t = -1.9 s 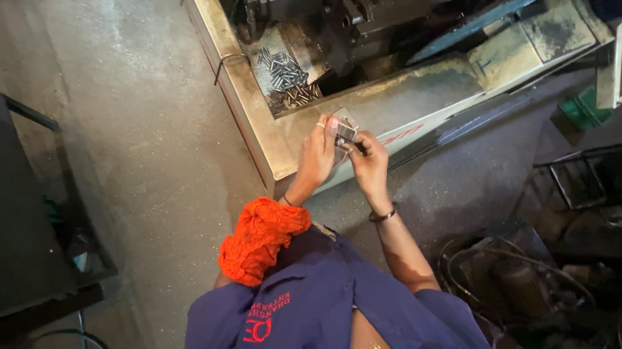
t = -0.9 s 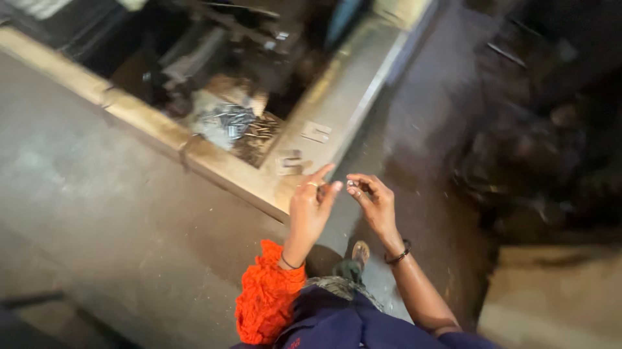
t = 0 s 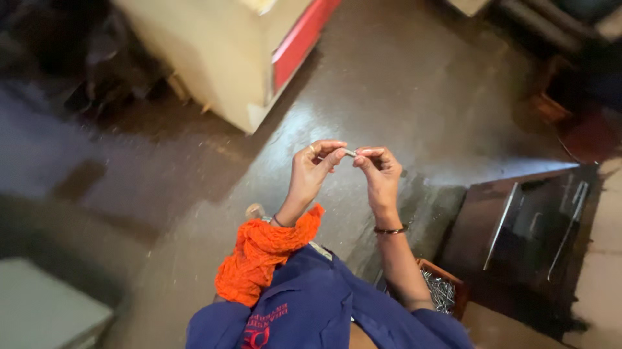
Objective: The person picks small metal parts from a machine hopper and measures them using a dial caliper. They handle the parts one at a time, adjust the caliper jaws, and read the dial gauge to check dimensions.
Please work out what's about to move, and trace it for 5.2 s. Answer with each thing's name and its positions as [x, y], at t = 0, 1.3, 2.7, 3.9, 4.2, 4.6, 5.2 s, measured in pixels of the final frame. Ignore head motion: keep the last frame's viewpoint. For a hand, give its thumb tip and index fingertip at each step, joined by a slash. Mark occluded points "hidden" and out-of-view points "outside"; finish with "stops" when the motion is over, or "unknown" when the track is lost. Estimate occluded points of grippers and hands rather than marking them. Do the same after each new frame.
small steel pin: [350, 153] outside outside outside outside outside outside
left hand: [342, 152]/[343, 145] outside outside outside outside outside outside
right hand: [358, 157]/[363, 154] outside outside outside outside outside outside

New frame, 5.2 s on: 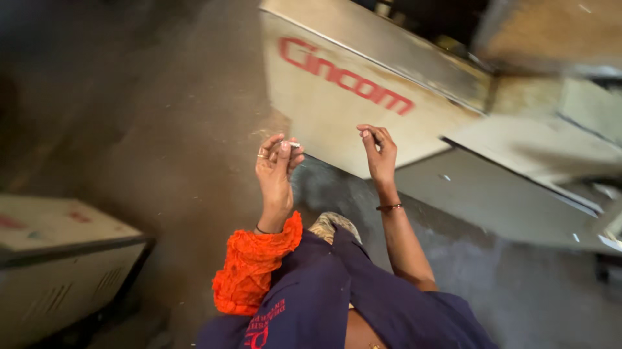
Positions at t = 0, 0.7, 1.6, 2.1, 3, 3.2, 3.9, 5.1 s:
small steel pin: [292, 144] outside outside outside outside outside outside outside
left hand: [284, 145]/[280, 136] outside outside outside outside outside outside outside
right hand: [364, 131]/[361, 126] outside outside outside outside outside outside outside

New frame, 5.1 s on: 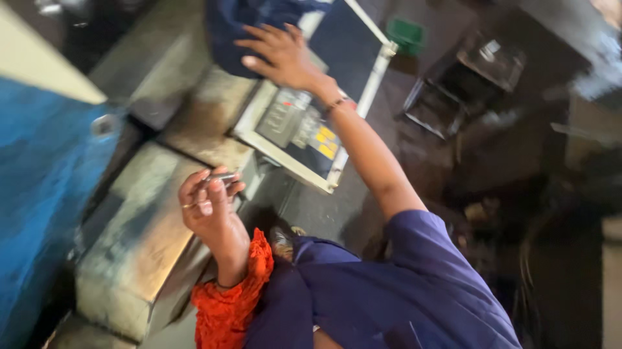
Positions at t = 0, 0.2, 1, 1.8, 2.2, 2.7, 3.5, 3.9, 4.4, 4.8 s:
small steel pin: [223, 176] [237, 188] [416, 176] [469, 51] [492, 26] [495, 18] [476, 8] outside outside outside
silver micrometer: [489, 50] [489, 50] [489, 50] [489, 50] [489, 50] [493, 47] [485, 8] outside outside outside
dark blue cloth: [251, 31] [240, 45] [266, 40] stops
left hand: [216, 182]/[203, 172] [234, 191]/[224, 180] [411, 175]/[410, 166] [464, 46]/[463, 43] [489, 21]/[486, 20] [492, 14]/[489, 14] [474, 2]/[470, 3] outside outside outside
right hand: [242, 64]/[236, 42] [246, 74]/[238, 48] [443, 115]/[442, 102] [501, 58]/[497, 56] [513, 32]/[506, 36] [499, 20]/[500, 30] outside outside outside outside

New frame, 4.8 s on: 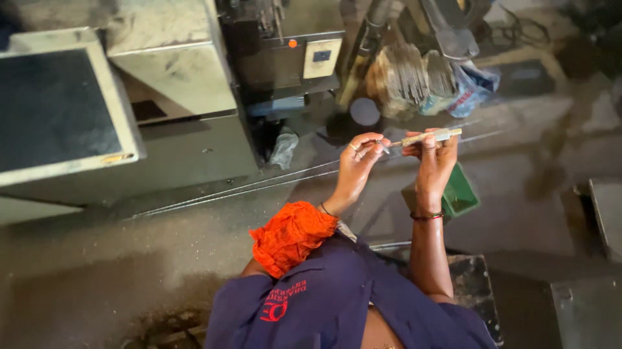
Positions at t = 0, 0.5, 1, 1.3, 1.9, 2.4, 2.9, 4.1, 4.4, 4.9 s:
small steel pin: [383, 147] [375, 151] [378, 154] [377, 155] [367, 153] [315, 131] [285, 143] outside outside outside
silver micrometer: [420, 140] [407, 134] [410, 140] [409, 142] [396, 139] [342, 113] [305, 118] outside outside outside
left hand: [378, 149]/[379, 139] [370, 153]/[372, 143] [370, 151]/[372, 142] [372, 153]/[372, 143] [360, 152]/[361, 142] [308, 132]/[308, 121] [278, 143]/[273, 133] outside outside outside
right hand: [431, 136]/[432, 132] [423, 123]/[419, 122] [441, 133]/[422, 116] [443, 133]/[417, 116] [423, 125]/[409, 121] [368, 95]/[343, 93] [319, 100]/[306, 94] outside outside outside

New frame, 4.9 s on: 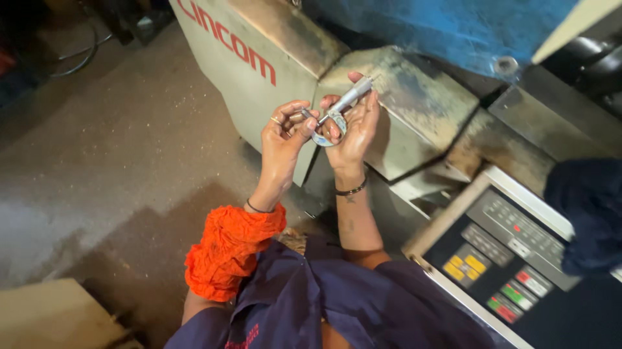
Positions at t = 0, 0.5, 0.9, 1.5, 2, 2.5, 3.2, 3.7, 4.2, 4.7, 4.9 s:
small steel pin: [307, 114] [259, 36] [251, 9] [277, 18] [285, 18] [282, 20] [281, 30] [278, 29] [279, 34] stops
silver micrometer: [339, 110] [288, 32] [282, 12] [317, 28] [316, 21] [314, 24] [310, 28] [307, 27] [311, 36] [313, 40] [310, 34]
left hand: [313, 122]/[305, 105] [258, 40]/[261, 28] [250, 15]/[255, 0] [274, 23]/[279, 10] [282, 22]/[291, 10] [278, 24]/[288, 12] [278, 33]/[288, 20] [276, 32]/[284, 26] [277, 38]/[286, 30] stops
right hand: [378, 95]/[353, 76] [313, 24]/[304, 10] [307, 5]/outside [345, 13]/[315, 24] [343, 21]/[339, 4] [340, 18]/[343, 2] [336, 21]/[329, 12] [333, 23]/[327, 10] [336, 34]/[333, 20] [339, 38]/[334, 25] [334, 33]/[338, 14]

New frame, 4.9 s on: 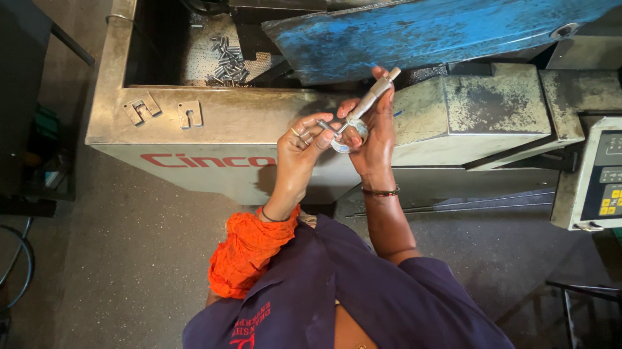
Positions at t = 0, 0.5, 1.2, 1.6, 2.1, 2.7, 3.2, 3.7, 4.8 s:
silver micrometer: [363, 110] [360, 109] [360, 114] [365, 116] [361, 115] [366, 116] [369, 117] [367, 117] [372, 120]
left hand: [330, 133]/[329, 117] [328, 137]/[331, 116] [330, 142]/[336, 129] [330, 145]/[339, 132] [329, 141]/[334, 131] [324, 145]/[335, 135] [329, 143]/[335, 135] [334, 141]/[336, 133] [333, 148]/[340, 139]
right hand: [398, 96]/[377, 75] [393, 92]/[370, 80] [392, 94]/[368, 79] [398, 98]/[374, 86] [395, 97]/[371, 81] [400, 99]/[378, 84] [401, 101]/[380, 88] [398, 102]/[378, 89] [405, 109]/[387, 90]

